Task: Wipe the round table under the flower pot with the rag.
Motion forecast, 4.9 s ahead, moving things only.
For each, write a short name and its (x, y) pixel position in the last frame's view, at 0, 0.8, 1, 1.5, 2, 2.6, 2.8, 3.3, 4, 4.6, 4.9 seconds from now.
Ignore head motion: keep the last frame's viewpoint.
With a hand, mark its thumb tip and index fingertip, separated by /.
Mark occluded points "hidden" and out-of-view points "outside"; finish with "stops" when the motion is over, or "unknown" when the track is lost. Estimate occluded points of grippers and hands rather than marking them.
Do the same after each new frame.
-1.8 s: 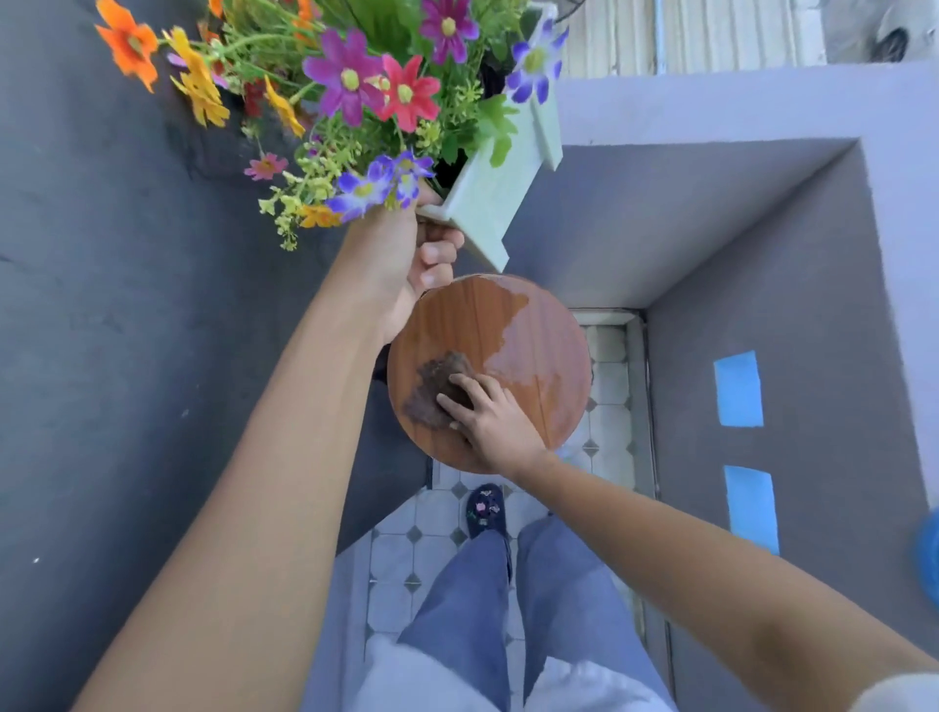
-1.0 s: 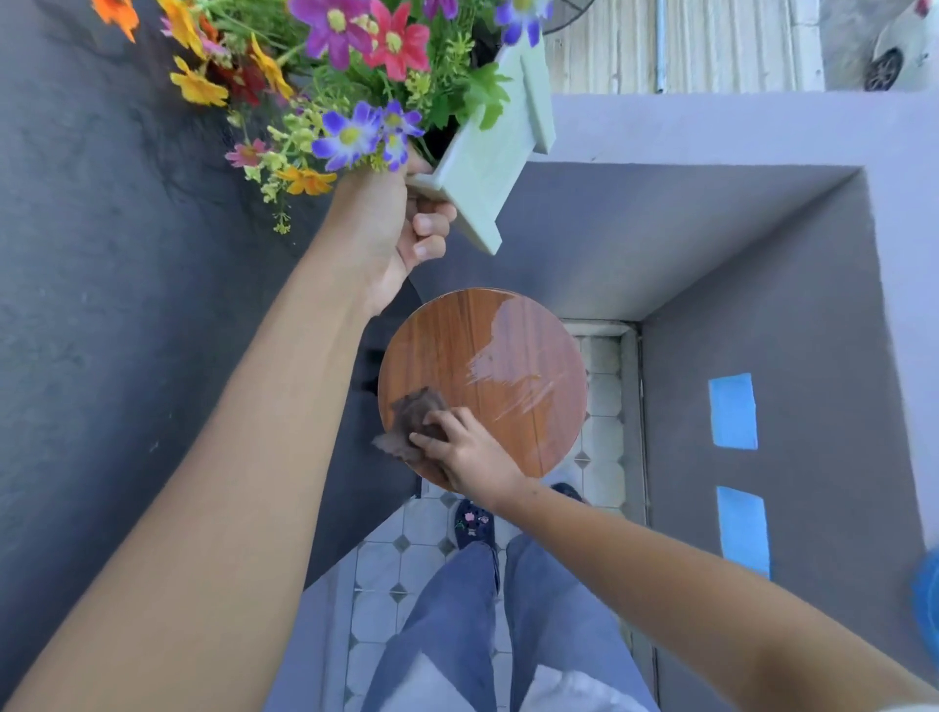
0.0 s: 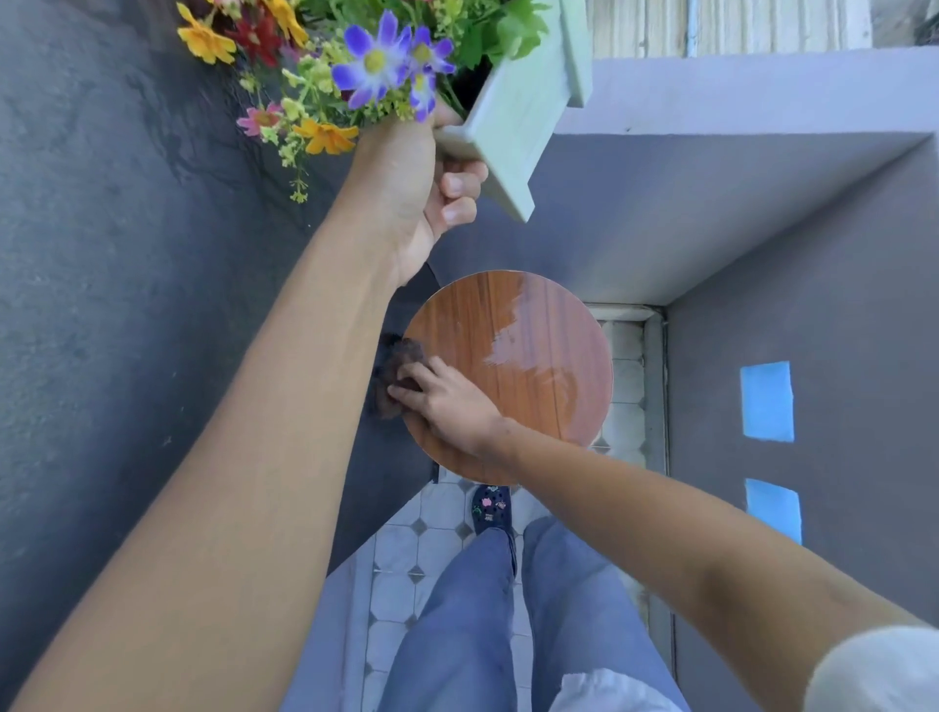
white flower pot with colorful flowers: (418, 56) (435, 105) (435, 109) (459, 119) (447, 108) (428, 123) (435, 127) (438, 124) (437, 118) stops
brown rag: (399, 370) (456, 427) (585, 363) (469, 437) (632, 366) (461, 370) (459, 372) (592, 314) (591, 342) (566, 284) (404, 405)
left hand: (437, 141)/(454, 142) (451, 202)/(470, 209) (452, 212)/(472, 215) (477, 214)/(497, 229) (464, 216)/(480, 221) (453, 220)/(473, 233) (447, 209)/(465, 218) (455, 209)/(472, 219) (444, 190)/(464, 195) (435, 199)/(452, 200) (438, 184)/(448, 188)
right hand: (421, 399)/(397, 383) (485, 469)/(458, 439) (606, 408)/(596, 378) (498, 479)/(471, 451) (647, 387)/(646, 364) (466, 434)/(450, 400) (459, 423)/(452, 391) (595, 356)/(589, 323) (601, 395)/(590, 356) (568, 334)/(560, 287) (445, 444)/(404, 421)

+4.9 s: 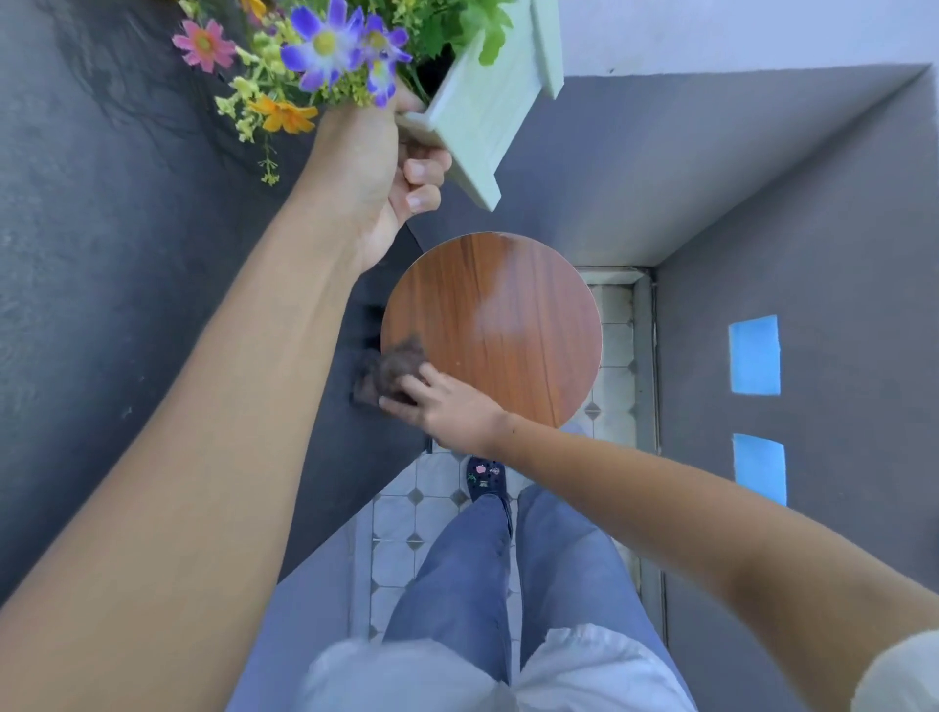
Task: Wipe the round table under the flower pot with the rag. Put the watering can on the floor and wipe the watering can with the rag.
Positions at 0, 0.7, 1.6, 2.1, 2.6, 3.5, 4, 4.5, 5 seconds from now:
white flower pot with colorful flowers: (393, 53) (390, 56) (392, 143) (417, 245) (461, 306) (499, 332) stops
brown rag: (389, 373) (382, 329) (545, 366) (566, 414) (633, 463) hidden hidden hidden outside
blue watering can: outside outside outside outside outside outside outside outside (793, 479)
left hand: (405, 130)/(415, 133) (401, 122)/(413, 122) (425, 274)/(444, 280) (445, 394)/(471, 381) (539, 425)/(557, 431) outside outside outside (912, 463)/(887, 522)
right hand: (432, 410)/(389, 389) (409, 370)/(370, 341) (556, 421)/(540, 381) (565, 464)/(553, 430) (632, 475)/(643, 447) unknown

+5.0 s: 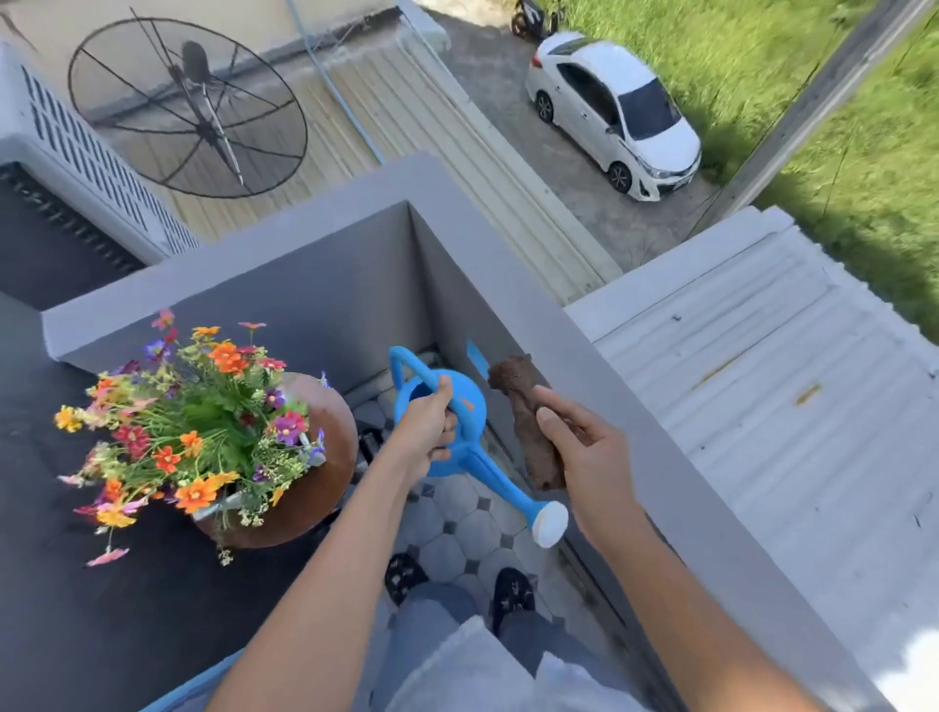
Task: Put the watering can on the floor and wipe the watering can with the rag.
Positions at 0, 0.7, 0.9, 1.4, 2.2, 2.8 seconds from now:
brown rag: (528, 418) (470, 453) (469, 470) (469, 468) (447, 468) (429, 452)
blue watering can: (448, 418) (435, 441) (437, 442) (435, 456) stops
left hand: (446, 375)/(471, 409) (434, 433)/(442, 447) (436, 438)/(444, 449) (434, 452)/(442, 463) (436, 464)/(431, 463) (433, 472)/(411, 455)
right hand: (540, 414)/(532, 393) (479, 452)/(480, 444) (480, 467)/(479, 461) (479, 464)/(472, 460) (452, 445)/(455, 453) (444, 458)/(440, 434)

